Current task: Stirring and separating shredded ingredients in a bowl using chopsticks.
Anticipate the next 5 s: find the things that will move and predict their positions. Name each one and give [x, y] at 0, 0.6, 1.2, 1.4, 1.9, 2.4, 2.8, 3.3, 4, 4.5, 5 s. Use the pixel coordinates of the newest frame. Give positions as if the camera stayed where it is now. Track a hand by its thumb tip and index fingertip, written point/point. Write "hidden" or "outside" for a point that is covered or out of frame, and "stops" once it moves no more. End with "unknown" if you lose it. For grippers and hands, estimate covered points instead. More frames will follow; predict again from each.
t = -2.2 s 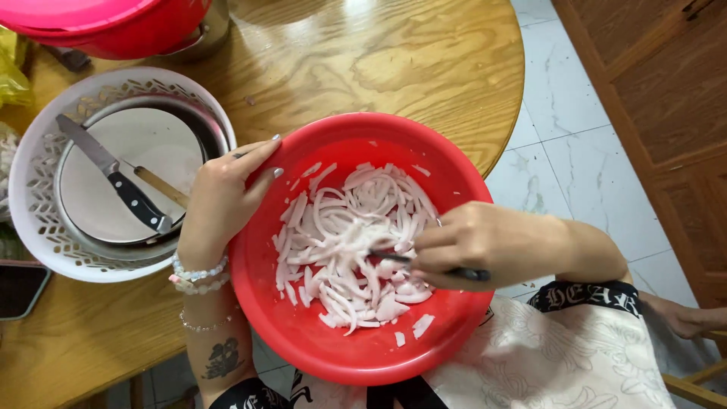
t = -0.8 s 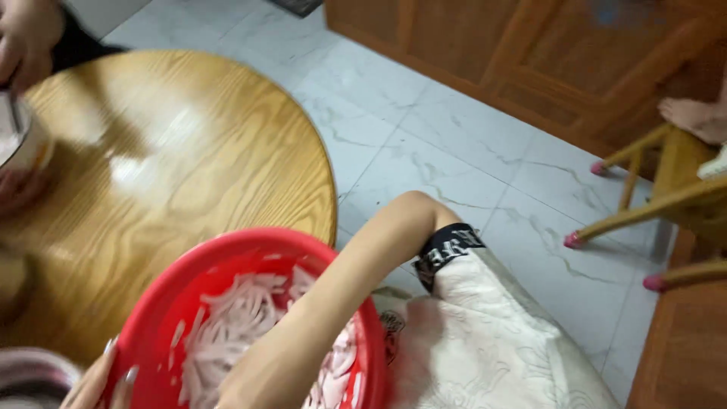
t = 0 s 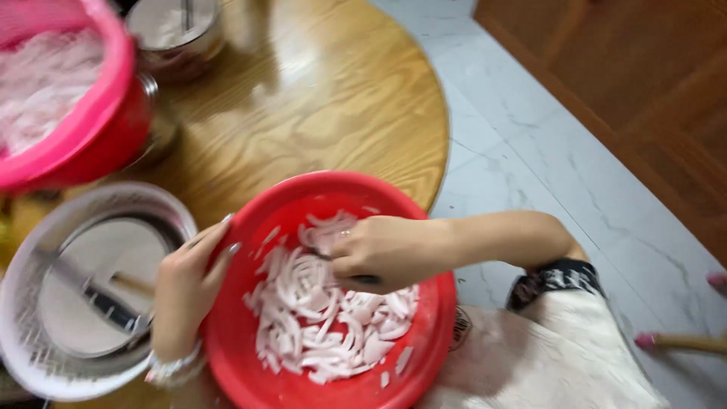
pair of black chopsticks: [338, 266] [422, 320] [385, 236] [370, 261] [295, 333] [331, 281] [401, 321] [366, 272] [330, 278] [416, 288] [388, 314]
right hand: [336, 280]/[358, 273] [415, 338]/[437, 325] [369, 243]/[394, 245] [358, 272]/[376, 271] [278, 356]/[297, 346] [316, 295]/[340, 291] [396, 337]/[427, 318] [344, 288]/[364, 285] [319, 296]/[338, 293] [408, 311]/[403, 301] [448, 393]/[395, 352]

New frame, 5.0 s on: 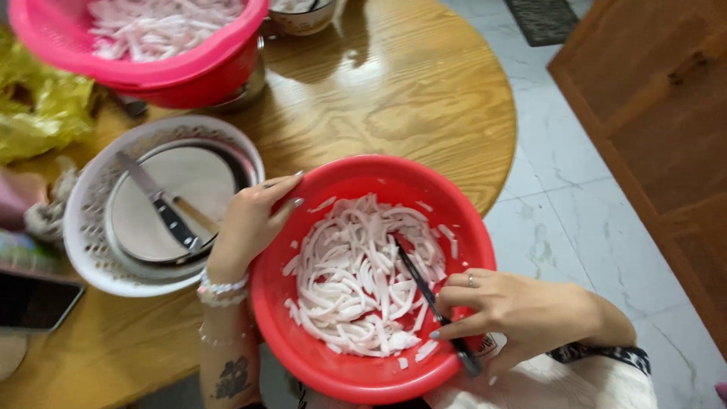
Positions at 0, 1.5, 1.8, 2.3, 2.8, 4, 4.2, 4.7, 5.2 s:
pair of black chopsticks: [435, 304] [410, 303] stops
right hand: [479, 392]/[435, 340] [447, 335]/[496, 386] [440, 335]/[501, 391] [446, 343]/[482, 374] [450, 338]/[486, 389] [447, 331]/[487, 373] [453, 333]/[491, 375] [444, 331]/[487, 383] [450, 335]/[497, 368]

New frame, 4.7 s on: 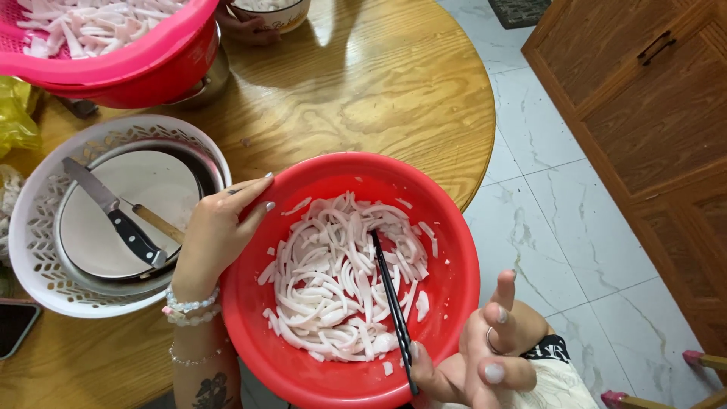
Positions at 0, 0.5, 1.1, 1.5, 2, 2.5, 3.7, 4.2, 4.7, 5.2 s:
right hand: [429, 338]/[476, 401] [436, 343]/[486, 381] [451, 344]/[428, 252] [445, 386]/[441, 400] [426, 386]/[413, 371] [417, 377]/[407, 363] [409, 340]/[403, 355] [478, 390]/[430, 343] [415, 372]/[405, 374] [418, 366]/[401, 369]

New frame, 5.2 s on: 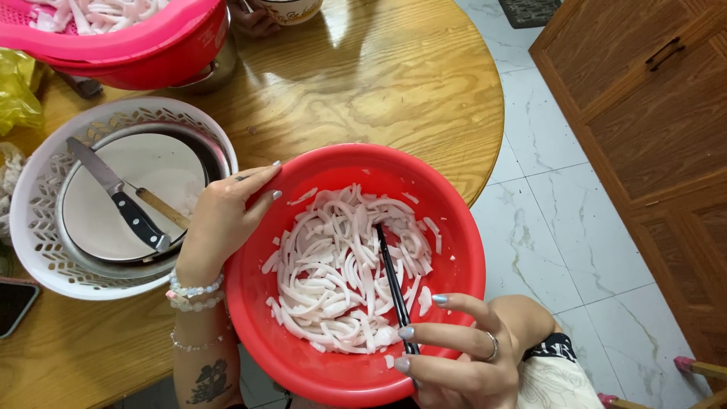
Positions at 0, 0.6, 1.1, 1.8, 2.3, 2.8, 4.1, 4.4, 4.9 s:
pair of black chopsticks: [399, 300] [399, 300] [399, 300] [399, 300] [397, 300] [453, 214] [431, 238] [459, 294] [355, 296]
right hand: [427, 364]/[409, 366] [425, 360]/[405, 361] [420, 388]/[398, 393] [411, 356]/[447, 334] [395, 323]/[397, 325] [460, 212]/[449, 210] [446, 255]/[432, 242] [469, 308]/[449, 304] [368, 316]/[356, 311]

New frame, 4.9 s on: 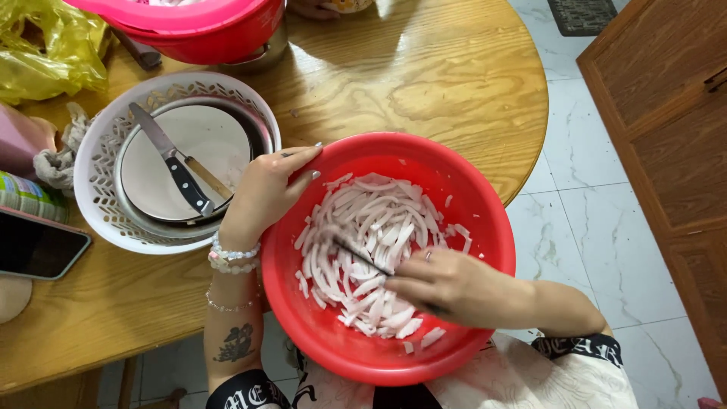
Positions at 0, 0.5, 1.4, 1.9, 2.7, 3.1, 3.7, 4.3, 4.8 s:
pair of black chopsticks: [389, 275] [438, 256] [415, 247] [506, 281] [428, 293] [451, 246] [411, 324] [485, 242] [430, 321]
right hand: [400, 295]/[388, 289] [448, 272]/[436, 269] [429, 265]/[418, 263] [523, 285]/[520, 286] [441, 312]/[435, 304] [461, 263]/[457, 260] [427, 359]/[422, 339] [502, 255]/[492, 255] [449, 345]/[441, 336]

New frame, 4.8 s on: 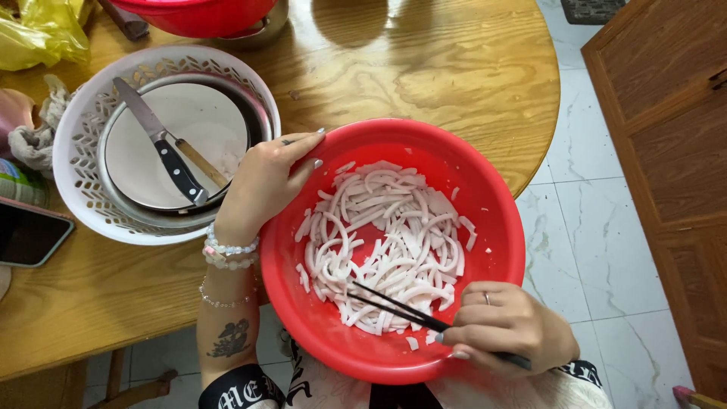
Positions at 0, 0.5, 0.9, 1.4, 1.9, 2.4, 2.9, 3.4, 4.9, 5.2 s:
pair of black chopsticks: [436, 326] [470, 331] [496, 294] [484, 267] [449, 245] [461, 350] [469, 223] [465, 315] [453, 323] [471, 237]
right hand: [455, 350]/[446, 340] [501, 349]/[478, 344] [523, 305]/[500, 304] [513, 274]/[496, 273] [462, 259]/[448, 254] [485, 371]/[463, 361] [485, 235]/[473, 230] [481, 331]/[461, 322] [465, 332]/[456, 334] [488, 249]/[475, 244]

